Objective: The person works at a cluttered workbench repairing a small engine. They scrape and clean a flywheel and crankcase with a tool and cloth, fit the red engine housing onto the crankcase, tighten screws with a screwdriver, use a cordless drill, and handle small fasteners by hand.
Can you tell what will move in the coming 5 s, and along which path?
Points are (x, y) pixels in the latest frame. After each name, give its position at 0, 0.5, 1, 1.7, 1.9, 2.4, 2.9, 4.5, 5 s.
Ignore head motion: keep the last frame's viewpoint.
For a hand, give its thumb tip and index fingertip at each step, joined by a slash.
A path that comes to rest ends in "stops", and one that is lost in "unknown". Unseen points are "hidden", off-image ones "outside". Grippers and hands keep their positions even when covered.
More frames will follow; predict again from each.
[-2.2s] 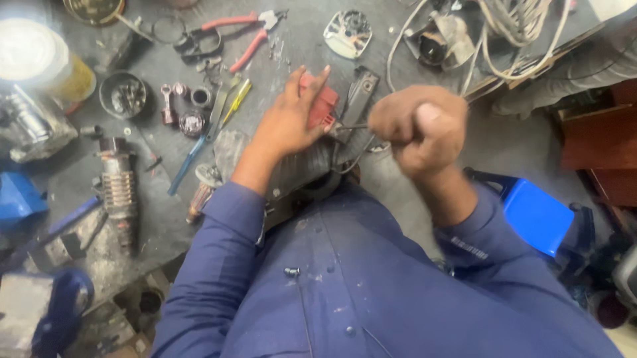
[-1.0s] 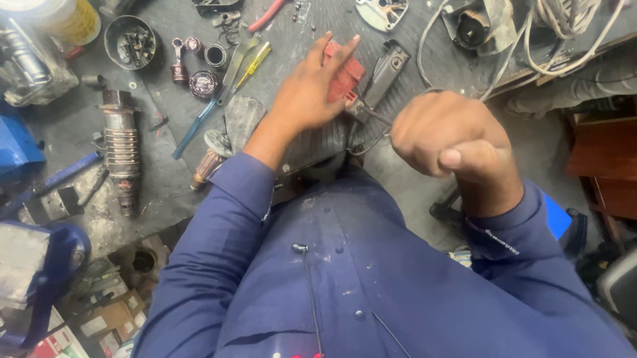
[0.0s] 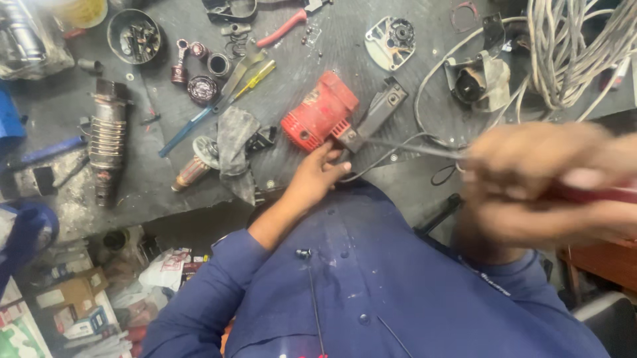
red motor housing with grey handle: (330, 109) (313, 110) (295, 108) (316, 109) (307, 111) (324, 115) (330, 116) (318, 117) (318, 117)
red-handled screwdriver: (527, 177) (475, 130) (471, 90) (425, 148) (349, 213) (176, 183) (223, 131) outside outside
left hand: (346, 166)/(331, 142) (313, 142)/(338, 130) (307, 143)/(310, 137) (338, 157)/(317, 147) (355, 194)/(351, 155) (161, 193)/(179, 174) (231, 139)/(223, 107) (288, 150)/(286, 148) (336, 137)/(335, 135)
right hand: (615, 214)/(536, 167) (469, 128)/(465, 123) (477, 94)/(473, 87) (416, 176)/(409, 140) (324, 236)/(308, 210) (346, 164)/(347, 142) (345, 182)/(343, 156) unknown

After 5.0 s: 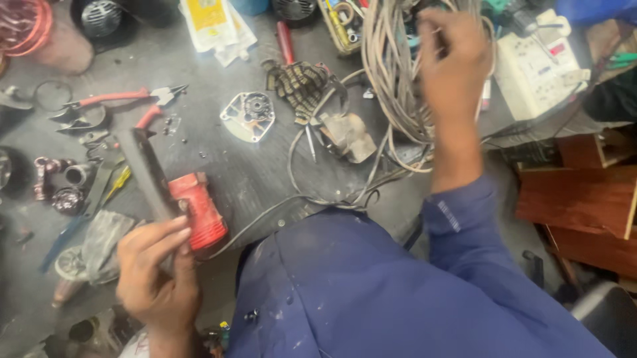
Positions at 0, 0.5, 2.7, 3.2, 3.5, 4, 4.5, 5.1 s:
teal cordless drill: (510, 10) outside (55, 312) (77, 307) (81, 295) (81, 286) stops
yellow-handled pliers: hidden hidden hidden (258, 170) (202, 183) (191, 203) (184, 210) (193, 167)
left hand: (186, 234)/(182, 233) (154, 252)/(153, 253) (106, 307)/(100, 279) (126, 309)/(128, 281) (130, 303)/(133, 274) (127, 294)/(134, 265) (129, 293)/(137, 264) (130, 291)/(138, 261)
right hand: (428, 31)/(435, 22) (510, 23)/(538, 0) unknown

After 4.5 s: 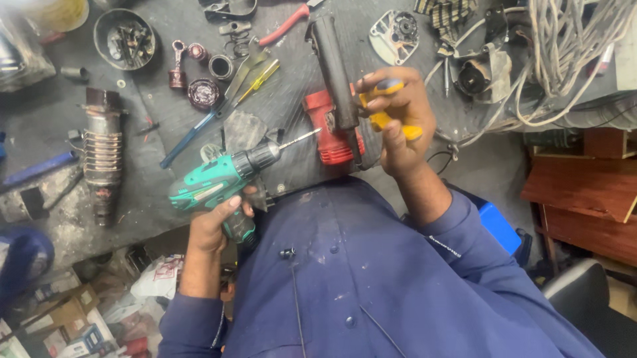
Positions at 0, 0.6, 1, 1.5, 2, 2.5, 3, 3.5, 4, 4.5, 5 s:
teal cordless drill: (215, 181) (218, 180) (217, 177) (221, 182) (235, 191) (242, 192) (248, 197) (248, 190) (221, 210) (296, 168) (312, 161)
yellow-handled pliers: (378, 109) (358, 76) (354, 66) (357, 68) (354, 68) (351, 68) (355, 69) (356, 68) (397, 67) (414, 79) (420, 78)
left hand: (237, 200)/(238, 176) (239, 199)/(239, 172) (242, 194)/(243, 170) (254, 198)/(243, 164) (265, 203)/(267, 184) (271, 199)/(252, 165) (275, 204)/(255, 171) (278, 199)/(260, 166) (251, 221)/(230, 181) (270, 196)/(282, 161) (287, 177)/(293, 155)
right hand: (393, 125)/(373, 103) (357, 25)/(345, 27) (354, 8)/outside (346, 33)/(335, 18) (345, 34)/(333, 17) (339, 33)/(329, 17) (343, 33)/(335, 18) (344, 39)/(333, 18) (386, 32)/(384, 11) (413, 48)/(410, 26) (408, 79)/outside

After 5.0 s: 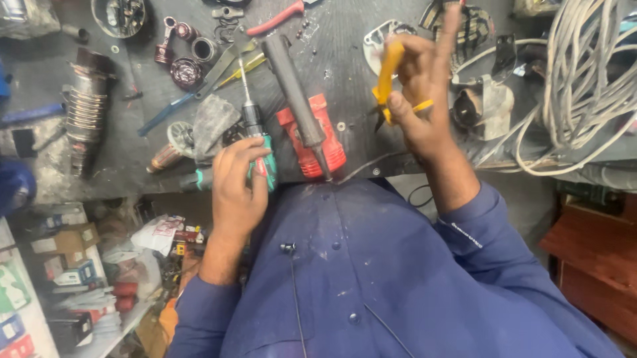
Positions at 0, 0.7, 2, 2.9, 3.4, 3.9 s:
teal cordless drill: (259, 162) (235, 158) stops
yellow-handled pliers: (390, 99) (385, 75) (386, 103) stops
long metal bolt: hidden (290, 131) (288, 130) (280, 141) (306, 170) (310, 172)
small metal washer: (341, 126) (341, 126) hidden (357, 145) (312, 173) (311, 174)
left hand: (256, 171)/(265, 151) (285, 138)/(282, 123) (285, 140)/(282, 123) (269, 136)/(270, 146) (292, 180)/(294, 166) (295, 181)/(299, 168)
right hand: (387, 97)/(454, 19) (352, 111)/(343, 101) (343, 133)/(342, 131) (362, 138)/(362, 136) (330, 166)/(326, 162) (328, 168)/(322, 164)

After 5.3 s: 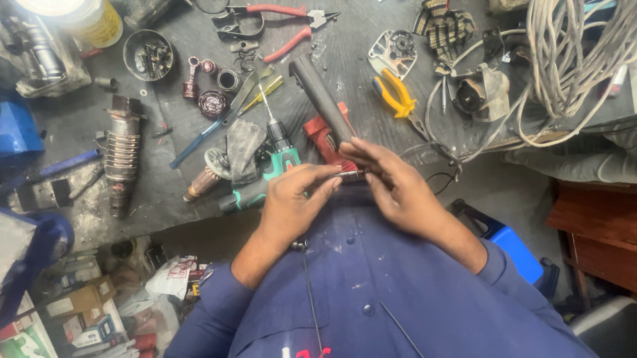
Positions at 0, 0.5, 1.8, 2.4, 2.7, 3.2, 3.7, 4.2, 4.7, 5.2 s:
long metal bolt: (348, 174) (348, 174) (346, 173) (343, 175) (345, 179) (347, 181) (348, 174) (350, 181) (310, 169) hidden
left hand: (338, 184)/(336, 168) (336, 185)/(336, 171) (334, 183)/(333, 170) (333, 184)/(332, 171) (332, 186)/(334, 182) (334, 188)/(336, 181) (334, 179)/(335, 175) (335, 189)/(334, 181) (286, 166)/(283, 161) (186, 93)/(183, 85)
right hand: (371, 181)/(353, 140) (366, 179)/(354, 153) (364, 175)/(364, 159) (361, 179)/(363, 166) (367, 180)/(359, 171) (361, 179)/(363, 170) (362, 175)/(361, 166) (360, 180)/(365, 171) (374, 161)/(369, 180) (356, 189)/(358, 189)

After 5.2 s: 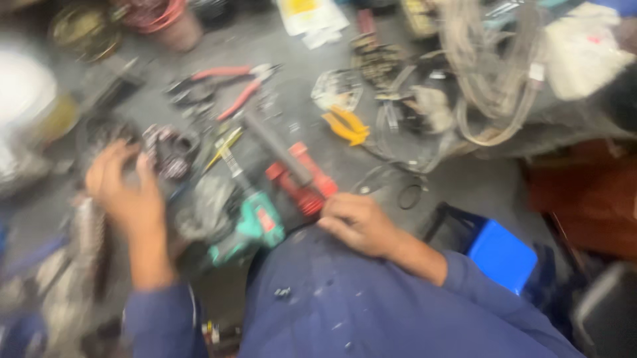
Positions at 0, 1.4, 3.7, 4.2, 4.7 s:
red motor housing with grey handle: (300, 176) (271, 188) hidden hidden hidden
left hand: (147, 163)/(142, 157) (268, 167)/(268, 161) unknown
right hand: (324, 223)/(327, 221) (352, 206)/(347, 200) (578, 69)/(596, 49) (582, 65)/(592, 51) (587, 66)/(592, 52)

